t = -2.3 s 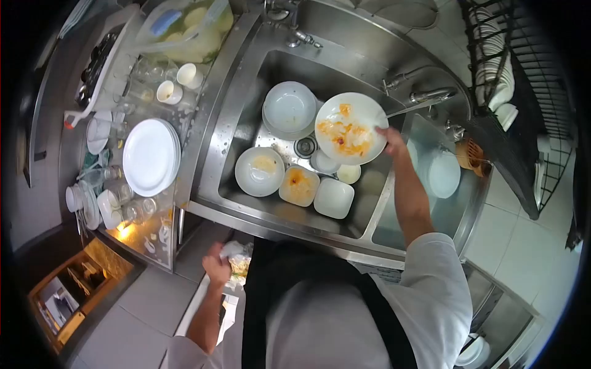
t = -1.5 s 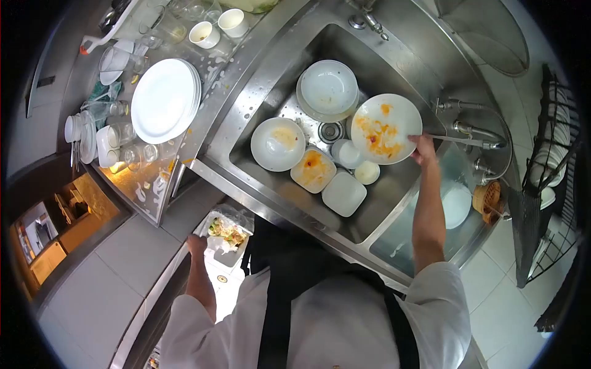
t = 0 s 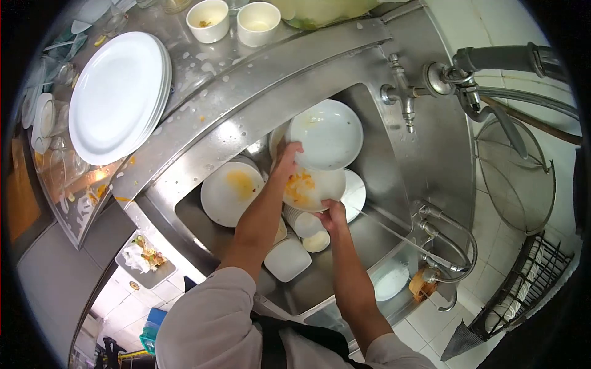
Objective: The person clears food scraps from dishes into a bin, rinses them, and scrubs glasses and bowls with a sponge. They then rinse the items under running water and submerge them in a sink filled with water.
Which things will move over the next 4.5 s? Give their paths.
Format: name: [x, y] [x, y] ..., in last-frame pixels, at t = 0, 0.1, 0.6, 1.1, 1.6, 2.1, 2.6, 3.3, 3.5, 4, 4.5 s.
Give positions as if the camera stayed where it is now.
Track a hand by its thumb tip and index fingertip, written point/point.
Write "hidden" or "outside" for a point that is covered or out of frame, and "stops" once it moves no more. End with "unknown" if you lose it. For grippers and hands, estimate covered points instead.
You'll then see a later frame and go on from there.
stack of shallow round white bowls: [326, 135] [330, 135] [316, 140] stops
stack of white dinner plates: [118, 98] [118, 98] [118, 98] [117, 95] [124, 94] [216, 171] [349, 201] [343, 199] [342, 198] [344, 195] [344, 204]
left hand: [300, 147]/[300, 139] [300, 147]/[301, 137] [293, 147]/[289, 132] [275, 155]/[274, 152] [101, 139]/[109, 138] [147, 198]/[148, 142] [340, 198]/[338, 184] [339, 198]/[333, 186] [340, 193]/[334, 181] [340, 200]/[318, 180] [285, 250]/[275, 245]
right hand: [324, 201]/[322, 192] [319, 191]/[317, 183] [328, 178]/[333, 165] [128, 61]/[156, 39] [119, 58]/[146, 26] [285, 168]/[311, 158] [372, 262]/[379, 255] [304, 239]/[317, 229] [312, 241]/[326, 229] [342, 226]/[339, 224] [352, 213]/[361, 202]

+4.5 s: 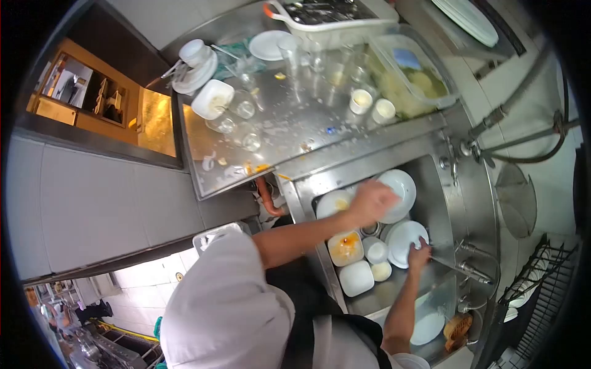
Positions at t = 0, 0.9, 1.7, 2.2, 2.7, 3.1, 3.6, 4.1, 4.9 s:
square white bowl: [212, 99] [219, 109] [389, 248] [400, 268] [363, 248] [348, 248] stops
small white plate: [272, 45] [272, 45] [272, 45] [272, 45] [272, 45] [272, 45] [270, 38] [244, 23] outside
short clear drinking glass: [248, 140] [280, 114] hidden hidden hidden hidden hidden hidden hidden
short clear drinking glass: [243, 106] [272, 107] hidden hidden hidden hidden hidden hidden hidden
left hand: [396, 201]/[391, 202] [207, 124]/[201, 117] [374, 253]/[381, 242] [397, 264]/[394, 252] [368, 213]/[365, 201] [266, 82]/[266, 81] [270, 41]/[266, 40] [250, 29]/[241, 26] outside
right hand: [414, 243]/[421, 237] [277, 114]/[274, 104] [401, 335]/[396, 335] [408, 297]/[412, 286] [376, 253]/[382, 243] [366, 255]/[372, 251] [373, 292]/[372, 291] [381, 292]/[381, 290] [372, 306]/[370, 303]

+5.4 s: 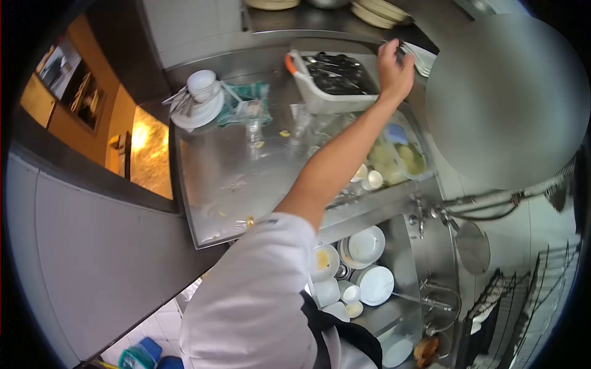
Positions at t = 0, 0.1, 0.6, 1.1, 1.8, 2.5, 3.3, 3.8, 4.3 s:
stack of small white bowls: [202, 85] [202, 85] [202, 85] [203, 85] [201, 95] [222, 149] [273, 167] [340, 221] [357, 295]
square white dish with food scraps: hidden hidden hidden hidden [205, 112] [227, 170] [267, 174] stops
small white sauce cup: hidden hidden hidden hidden hidden [232, 170] [280, 182] stops
bunch of metal cutlery: [181, 101] [181, 101] [181, 101] [183, 109] [186, 121] [216, 187] [269, 198] stops
round white plate: [202, 111] [202, 111] [202, 111] [207, 108] [205, 123] [233, 180] [271, 199] stops
left hand: [408, 56]/[395, 43] [329, 74]/[325, 67] [194, 81]/[189, 81] [200, 73]/[189, 72] [192, 97]/[192, 96] [216, 151]/[211, 148] [245, 158]/[244, 170] [238, 167]/[236, 167] [202, 144]/[202, 145]
right hand: [352, 327]/[349, 327] [354, 322]/[351, 321] [348, 313]/[349, 309] [350, 318]/[347, 317] [348, 319]/[345, 319] [337, 262]/[337, 257] [287, 164]/[288, 154] [342, 223]/[340, 214] [364, 300]/[368, 296]

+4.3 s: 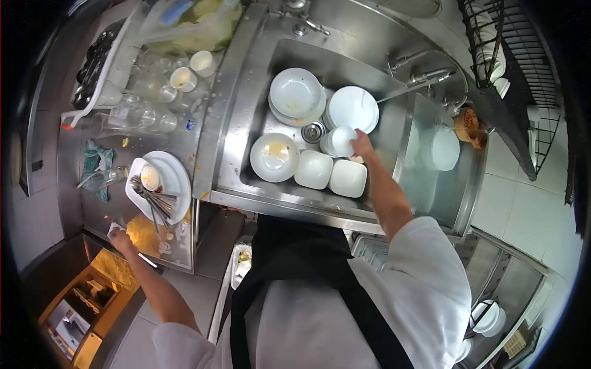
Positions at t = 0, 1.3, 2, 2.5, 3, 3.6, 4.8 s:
stack of small white bowls: [343, 141] [362, 152] stops
small white sauce cup: [150, 177] [150, 177] [150, 177] [150, 177] [150, 177] [141, 172] [373, 103]
bunch of metal cutlery: [155, 201] [155, 201] [141, 197] [156, 179] [360, 132] [183, 111] hidden
left hand: [115, 227]/[117, 226] [323, 73]/[306, 68] [154, 195]/[137, 201] [165, 182]/[163, 167] [367, 136]/[365, 134] [146, 177]/[133, 176] [377, 105]/[370, 95]
right hand: [351, 141]/[353, 132] [330, 99]/[327, 105] [75, 81]/[79, 79] [427, 169]/[425, 174] [412, 146]/[400, 144] [167, 108]/[174, 110] [430, 146]/[421, 140]

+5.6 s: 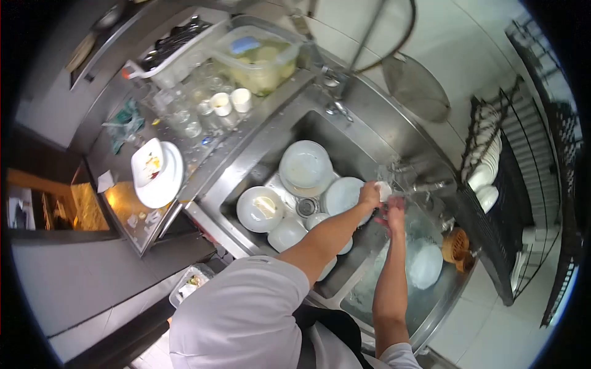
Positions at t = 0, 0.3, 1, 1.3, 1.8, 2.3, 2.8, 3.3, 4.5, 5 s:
square white dish with food scraps: [148, 162] [148, 162] [141, 166] [129, 161] [169, 164] [376, 194] [289, 235] stops
small white sauce cup: [381, 191] [295, 105] hidden hidden hidden hidden hidden hidden hidden hidden
round white plate: [161, 176] [161, 176] [161, 176] [161, 176] [161, 176] [161, 176] [161, 176] [157, 173] [311, 176] [344, 177]
left hand: [379, 188]/[377, 185] [282, 151]/[282, 156] [129, 178]/[129, 176] [122, 179]/[123, 174] [128, 166]/[141, 163] [145, 201]/[142, 193] [182, 291]/[180, 298] [142, 195]/[134, 194] [294, 164]/[295, 164] [327, 164]/[326, 157]
right hand: [389, 196]/[385, 195] [298, 102]/[300, 98] [137, 188]/[136, 178] [91, 86]/[92, 101] [184, 159]/[186, 151] [384, 201]/[383, 196] [305, 226]/[303, 221] [168, 165]/[174, 152] [399, 207]/[405, 205] [389, 177]/[371, 174]

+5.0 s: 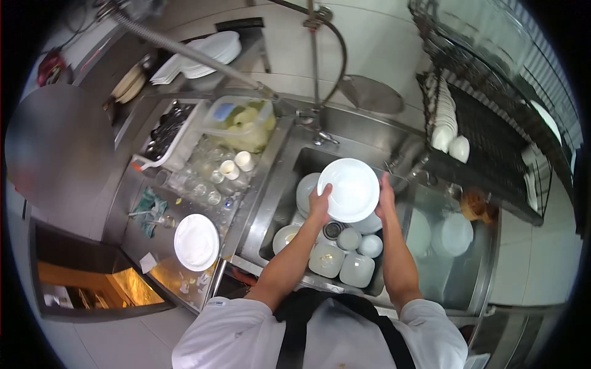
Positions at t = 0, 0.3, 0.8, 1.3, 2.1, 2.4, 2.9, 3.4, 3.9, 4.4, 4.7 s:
round white plate: [348, 190] [207, 137] [199, 49] hidden hidden hidden hidden hidden hidden hidden hidden
round white plate: [197, 242] [197, 242] [197, 242] [198, 242] [199, 242] [256, 223] [366, 204] [363, 207] hidden hidden hidden
white paper napkin: [148, 263] [148, 263] [148, 263] [148, 263] [148, 263] [148, 263] [148, 263] [148, 263] [148, 263] [119, 230] [132, 215]
wet white tissue: [196, 244] [196, 244] [196, 244] [196, 244] [296, 268] [334, 274] [411, 278] [433, 265] [134, 220] hidden hidden
left hand: [330, 185]/[328, 181] [189, 157]/[181, 153] [189, 61]/[173, 72] unknown
right hand: [382, 173]/[368, 178] [410, 159]/[407, 159] [298, 200]/[294, 200] unknown

